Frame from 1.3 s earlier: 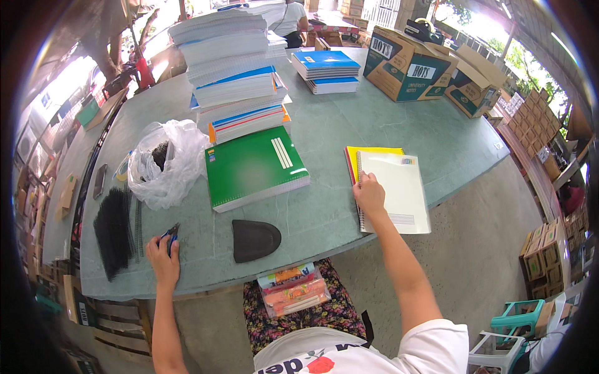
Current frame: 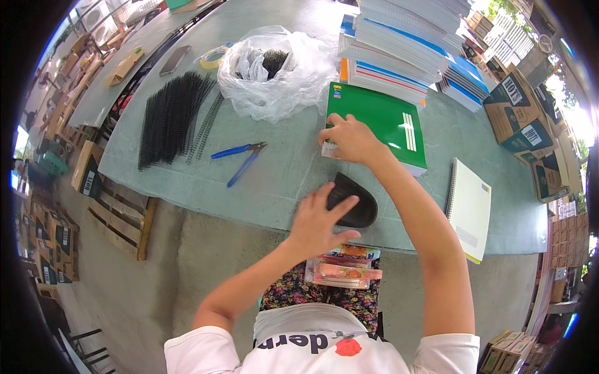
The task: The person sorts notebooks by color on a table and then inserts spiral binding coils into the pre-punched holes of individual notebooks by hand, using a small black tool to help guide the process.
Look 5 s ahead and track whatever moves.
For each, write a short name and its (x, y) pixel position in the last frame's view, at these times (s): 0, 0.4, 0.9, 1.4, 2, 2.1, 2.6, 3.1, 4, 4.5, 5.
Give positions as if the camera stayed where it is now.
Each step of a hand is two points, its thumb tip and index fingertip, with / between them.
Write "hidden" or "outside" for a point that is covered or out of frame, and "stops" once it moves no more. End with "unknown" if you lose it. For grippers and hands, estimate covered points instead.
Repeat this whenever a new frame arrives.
stack of unbound notebooks with green and blue covers: (376, 126) (377, 124) (387, 124) (406, 166) (349, 241) (349, 245) (354, 251) (354, 251) (357, 249) stops
black spiral binding coil: hidden hidden hidden hidden hidden hidden (191, 124) (154, 158) hidden hidden hidden
left hand: (343, 225)/(341, 200) (342, 226)/(337, 200) (321, 184)/(308, 162) (366, 186)/(355, 157) (307, 249)/(300, 238) (284, 232)/(282, 225) (183, 133)/(179, 136) (89, 157)/(101, 143) (286, 265)/(285, 227) (283, 257)/(280, 223) (286, 251)/(275, 233)
right hand: (337, 156)/(323, 144) (336, 153)/(322, 145) (352, 137)/(348, 120) (429, 232)/(458, 191) (374, 269)/(374, 262) (374, 272)/(375, 263) (411, 261)/(414, 255) (368, 235)/(377, 219) (323, 251)/(322, 230) (326, 256)/(324, 236) (302, 252)/(307, 243)

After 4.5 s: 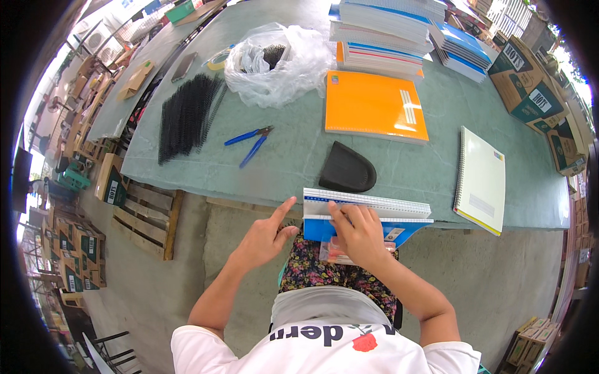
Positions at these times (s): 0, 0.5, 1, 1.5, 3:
black spiral binding coil: hidden hidden (258, 263) (260, 244) (257, 221)
left hand: (294, 231)/(289, 199) (296, 226)/(286, 210) (290, 219)/(287, 207) (303, 217)/(298, 205) (284, 214)/(281, 204)
right hand: (335, 229)/(331, 206) (311, 226)/(316, 216) (304, 217)/(316, 210) (314, 208)/(309, 203) (310, 214)/(313, 208)

